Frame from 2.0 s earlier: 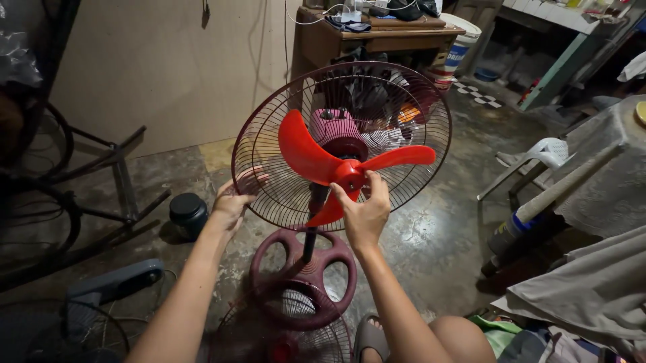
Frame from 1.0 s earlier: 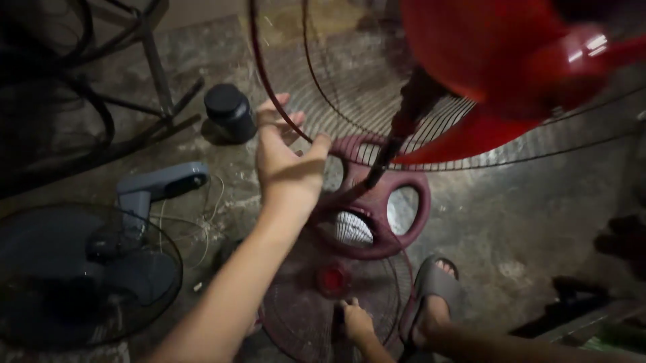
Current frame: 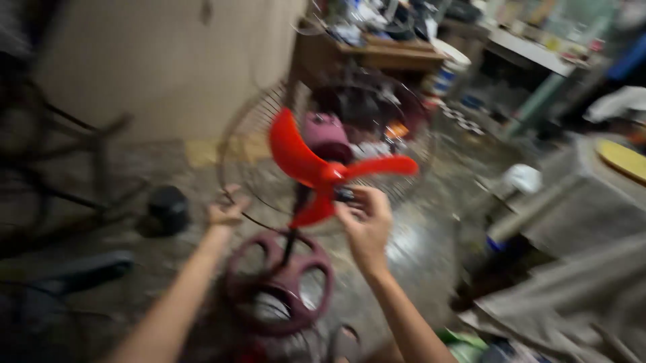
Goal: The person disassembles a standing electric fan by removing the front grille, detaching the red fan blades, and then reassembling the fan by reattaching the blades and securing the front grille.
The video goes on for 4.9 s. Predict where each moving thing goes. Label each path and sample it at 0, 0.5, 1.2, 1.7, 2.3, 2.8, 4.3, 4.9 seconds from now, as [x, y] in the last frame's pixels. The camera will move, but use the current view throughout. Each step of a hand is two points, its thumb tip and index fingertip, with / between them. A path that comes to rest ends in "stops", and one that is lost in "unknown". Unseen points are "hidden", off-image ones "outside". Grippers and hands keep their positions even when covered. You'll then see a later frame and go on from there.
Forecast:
left hand: [249, 197]/[238, 183] [260, 186]/[257, 180] [306, 194]/[287, 178] [304, 176]/[299, 169] [299, 176]/[300, 173] [299, 177]/[299, 173] [298, 179]/[299, 175] [294, 178]/[295, 176]
right hand: [336, 202]/[347, 188] [342, 197]/[354, 192] [340, 195]/[348, 185] [341, 190]/[353, 185] [336, 197]/[345, 191] stops

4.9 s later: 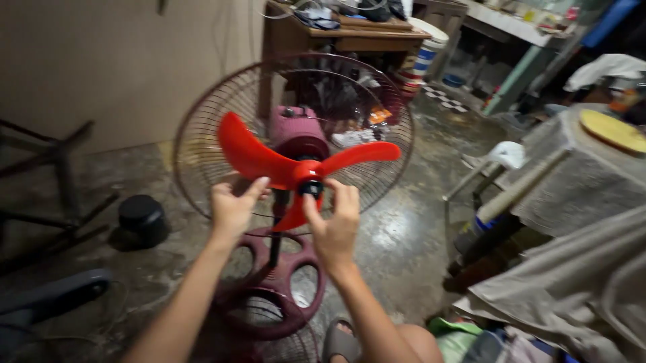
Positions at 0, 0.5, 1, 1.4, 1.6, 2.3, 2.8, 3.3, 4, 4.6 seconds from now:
right hand: [309, 194]/[324, 180] [311, 196]/[319, 185] [301, 204]/[307, 188] [305, 209]/[315, 194] [300, 203]/[310, 188] [303, 187]/[323, 192] [306, 178]/[316, 190] [304, 185]/[320, 195] [316, 183]/[309, 205] [312, 180]/[307, 199]

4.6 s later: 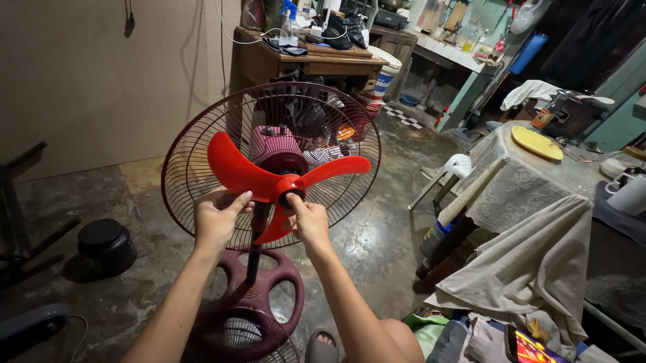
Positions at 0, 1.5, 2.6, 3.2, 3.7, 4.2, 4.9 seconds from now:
maroon front fan grille with red badge: outside outside outside [289, 269] [308, 300] [300, 287] [282, 252]
left hand: [247, 192]/[248, 187] [248, 191]/[244, 186] [164, 334]/[165, 310] [118, 240]/[147, 243] [187, 199]/[188, 214] [201, 208]/[182, 238] [106, 175]/[109, 240]
right hand: [292, 194]/[288, 211] [301, 217]/[302, 233] outside [391, 166]/[392, 206] [390, 170]/[382, 188] [392, 191]/[383, 210] [488, 179]/[443, 174]

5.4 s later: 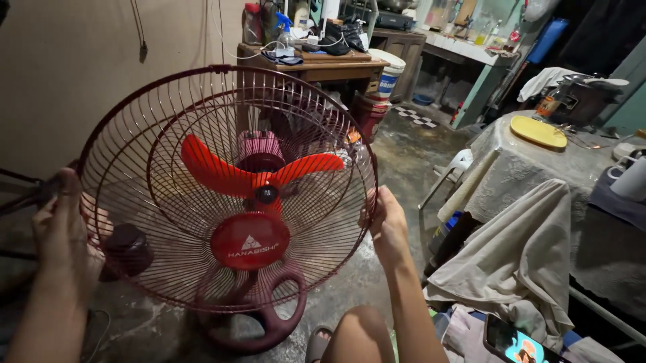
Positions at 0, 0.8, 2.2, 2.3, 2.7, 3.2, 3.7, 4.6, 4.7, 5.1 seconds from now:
maroon front fan grille with red badge: [237, 207] [236, 208] [242, 209] [242, 205] [254, 196] [266, 187] [266, 190] [255, 185] stops
left hand: [68, 171]/[78, 207] [70, 163]/[81, 189] [82, 167]/[79, 206] [83, 165]/[81, 202] [94, 157]/[107, 175] [131, 165]/[143, 175] [137, 170]/[149, 176] [125, 175]/[122, 188] [127, 178]/[125, 187] [129, 173]/[135, 180]
right hand: [386, 187]/[371, 197] [380, 165]/[373, 168] [379, 169]/[367, 173] [379, 169]/[368, 174] [379, 162]/[373, 169] [379, 157]/[371, 161] [373, 160]/[367, 165] [364, 160]/[362, 167] [365, 162]/[360, 168] [365, 164]/[357, 170]

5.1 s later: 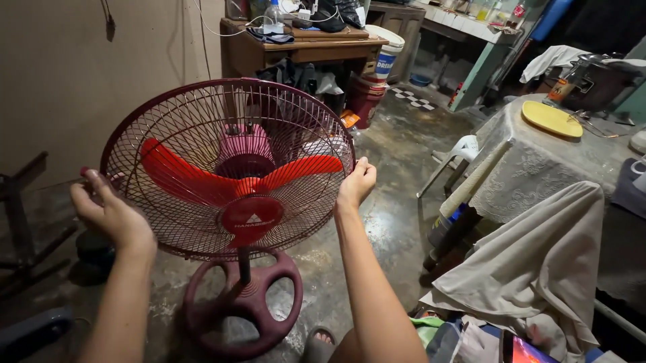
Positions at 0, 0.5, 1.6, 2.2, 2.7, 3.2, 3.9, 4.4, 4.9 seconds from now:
maroon front fan grille with red badge: [238, 185] [237, 181] [235, 184] [261, 183] [262, 189] [267, 184] [261, 185] [254, 187] [255, 182]
left hand: [89, 175]/[100, 182] [80, 172]/[84, 182] [105, 181]/[103, 168] [177, 246]/[196, 237] [192, 251]/[210, 242] [182, 248]/[205, 239] [313, 142]/[275, 38] [296, 165]/[275, 86] [300, 164]/[272, 80]
right hand: [366, 158]/[357, 164] [363, 152]/[356, 164] [357, 156]/[355, 169] [314, 228]/[300, 220] [310, 223]/[295, 215] [310, 221]/[295, 213] [297, 226]/[289, 221] [312, 229]/[301, 221] [327, 220]/[315, 214]

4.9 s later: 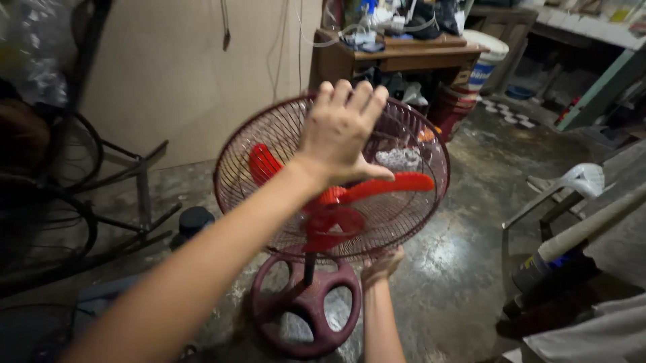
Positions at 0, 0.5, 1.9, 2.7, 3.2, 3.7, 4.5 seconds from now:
maroon front fan grille with red badge: [333, 192] [323, 187] stops
left hand: [388, 181]/[374, 90] [198, 134]/[188, 132] [180, 219]/[195, 218] [185, 242]/[194, 240] [182, 242]/[192, 241] [188, 245]/[200, 242] [200, 169]/[203, 170]
right hand: [399, 243]/[386, 233] [454, 171]/[440, 172] [475, 232]/[450, 231] [428, 229]/[408, 237] [431, 232]/[412, 239] [432, 239]/[416, 244] [468, 174]/[457, 177]

